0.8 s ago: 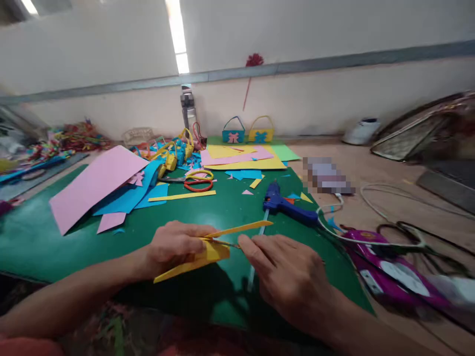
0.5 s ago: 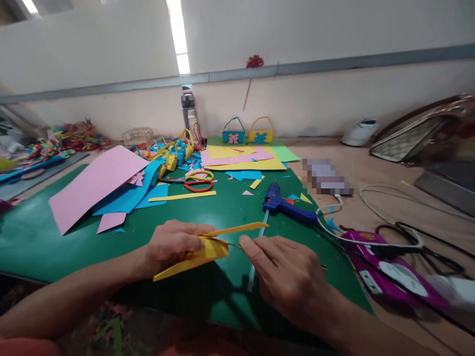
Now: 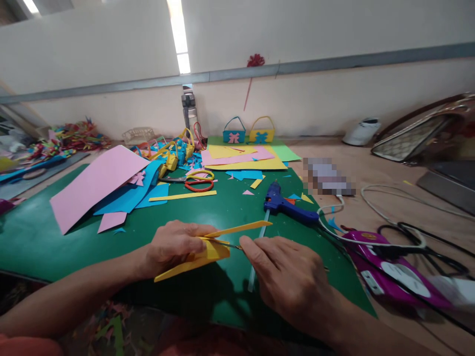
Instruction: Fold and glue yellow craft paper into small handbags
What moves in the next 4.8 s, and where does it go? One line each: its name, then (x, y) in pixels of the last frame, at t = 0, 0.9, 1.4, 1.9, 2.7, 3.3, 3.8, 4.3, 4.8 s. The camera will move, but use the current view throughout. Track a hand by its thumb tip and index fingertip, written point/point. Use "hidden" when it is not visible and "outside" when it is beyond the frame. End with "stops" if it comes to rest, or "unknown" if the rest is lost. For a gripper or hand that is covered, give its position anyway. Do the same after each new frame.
folded yellow paper handbag: (195, 256) (197, 260) (195, 258) (196, 258) (197, 257) (195, 257) (192, 258) (187, 243) (175, 245)
thin metal craft tool: (237, 247) (236, 250) (237, 250) (236, 247) (236, 244) (237, 246) (238, 244) (254, 228) (234, 220)
yellow paper strip: (241, 228) (241, 242) (240, 236) (241, 236) (242, 236) (242, 231) (237, 233) (228, 205) (216, 190)
left hand: (203, 260)/(214, 250) (206, 264)/(218, 249) (201, 253)/(217, 236) (203, 263)/(218, 246) (209, 262)/(212, 259) (209, 259)/(211, 255) (207, 260)/(212, 253) (203, 242)/(202, 234) (192, 227)/(196, 225)
right hand: (259, 253)/(240, 241) (256, 256)/(238, 246) (259, 258)/(240, 244) (256, 255)/(239, 242) (257, 250)/(240, 239) (257, 251)/(240, 239) (259, 251)/(241, 237) (269, 233)/(253, 221) (246, 224)/(238, 214)

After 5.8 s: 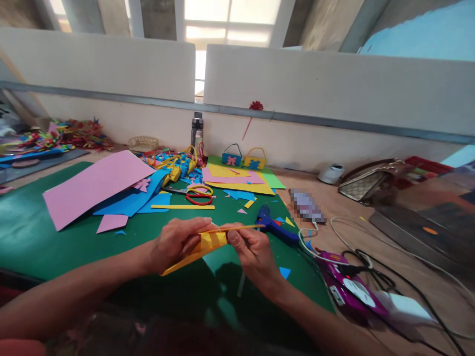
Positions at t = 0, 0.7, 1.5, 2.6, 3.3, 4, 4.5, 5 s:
folded yellow paper handbag: (199, 248) (203, 250) (195, 239) (208, 231) (213, 241) (217, 243) (216, 248) (212, 239)
yellow paper strip: (239, 227) (243, 281) (239, 277) (250, 210) (252, 234) (290, 262) (289, 265) (229, 236)
left hand: (201, 238)/(215, 222) (210, 251)/(214, 245) (192, 212)/(200, 208) (184, 212)/(196, 200) (191, 221)/(203, 210) (195, 224)/(201, 217) (206, 234)/(211, 228) (197, 223)/(200, 220)
right hand: (228, 230)/(219, 234) (227, 253)/(218, 252) (227, 250)/(219, 240) (230, 247)/(230, 248) (233, 232)/(226, 226) (239, 236)/(233, 230) (236, 242)/(229, 235) (228, 244)/(230, 230)

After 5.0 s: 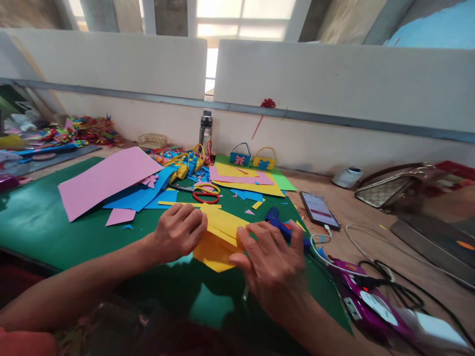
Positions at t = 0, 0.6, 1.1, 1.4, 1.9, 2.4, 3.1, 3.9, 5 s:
folded yellow paper handbag: (219, 239) (213, 228) (215, 228) (217, 229) (216, 230) (215, 233) (221, 227) (215, 232) (218, 242)
yellow paper strip: (236, 237) (237, 240) (235, 242) (235, 244) (232, 244) (232, 246) (240, 242) (249, 283) (255, 314)
left hand: (203, 222)/(207, 219) (196, 212)/(200, 210) (198, 216)/(202, 215) (200, 220)/(204, 219) (200, 219)/(205, 219) (200, 217)/(205, 216) (206, 223)/(217, 216) (210, 232)/(217, 228) (217, 245)/(221, 242)
right hand: (236, 245)/(238, 231) (242, 242)/(248, 265) (241, 244)/(240, 253) (238, 244)/(242, 254) (236, 239)/(234, 241) (235, 239)/(244, 257) (240, 230)/(247, 247) (246, 239)/(242, 232) (246, 266)/(232, 262)

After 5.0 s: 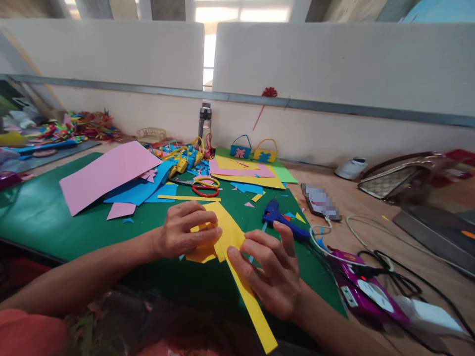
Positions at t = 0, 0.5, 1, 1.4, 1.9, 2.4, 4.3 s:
folded yellow paper handbag: (215, 233) (213, 233) (212, 230) (211, 230) (216, 237) (216, 239) (181, 214)
yellow paper strip: (251, 302) (242, 297) (243, 303) (241, 302) (248, 301) (246, 303) (198, 172)
left hand: (214, 236)/(219, 234) (200, 202)/(205, 195) (203, 205)/(209, 197) (209, 219)/(216, 216) (222, 247)/(219, 247) (220, 251)/(222, 248) (184, 187)/(186, 192)
right hand: (243, 257)/(230, 253) (243, 269)/(229, 262) (244, 269)/(228, 259) (237, 258)/(228, 254) (237, 254)/(228, 252) (237, 256)/(227, 253) (210, 185)/(203, 180)

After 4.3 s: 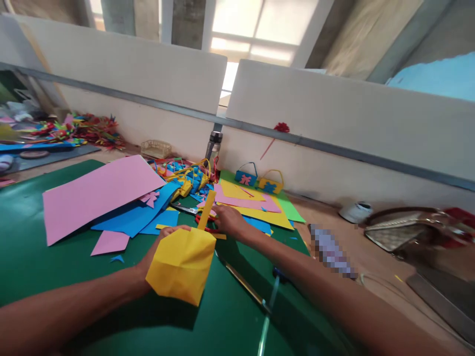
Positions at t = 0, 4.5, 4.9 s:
folded yellow paper handbag: (183, 265) (173, 309) (182, 306)
scissors with red and yellow handles: (203, 214) (247, 319) (234, 238)
yellow paper strip: (207, 211) (229, 249) hidden
left hand: (189, 228)/(190, 233) (199, 259)/(207, 265) (202, 278)/(204, 271)
right hand: (215, 219)/(207, 211) (239, 343)/(242, 346) (234, 241)/(232, 230)

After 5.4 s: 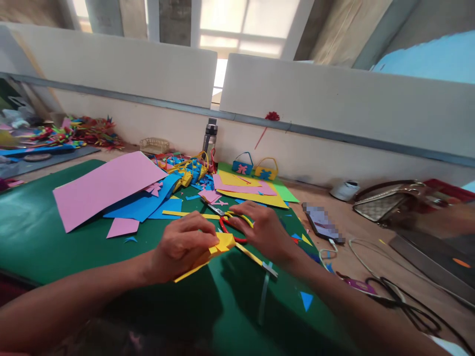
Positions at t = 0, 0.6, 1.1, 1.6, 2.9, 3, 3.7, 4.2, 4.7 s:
folded yellow paper handbag: (206, 253) (241, 276) (241, 274) (240, 285) (214, 263) (214, 266) (222, 263) (223, 259) (212, 268)
scissors with red and yellow handles: (227, 221) (246, 229) (246, 229) (246, 229) (232, 222) (228, 219) (277, 231) (294, 256) (280, 269)
left hand: (211, 240)/(221, 245) (246, 265)/(258, 268) (246, 276)/(253, 274) (247, 274)/(253, 274) (230, 241)/(224, 237) (230, 243)/(225, 238) (228, 246)/(233, 248) (230, 253)/(235, 250) (238, 258)/(241, 248)
right hand: (231, 216)/(227, 212) (262, 274)/(259, 275) (263, 280)/(256, 284) (256, 282)/(256, 282) (245, 226)/(241, 220) (238, 232)/(233, 223) (273, 249)/(266, 220) (278, 273)/(289, 244) (267, 287)/(270, 255)

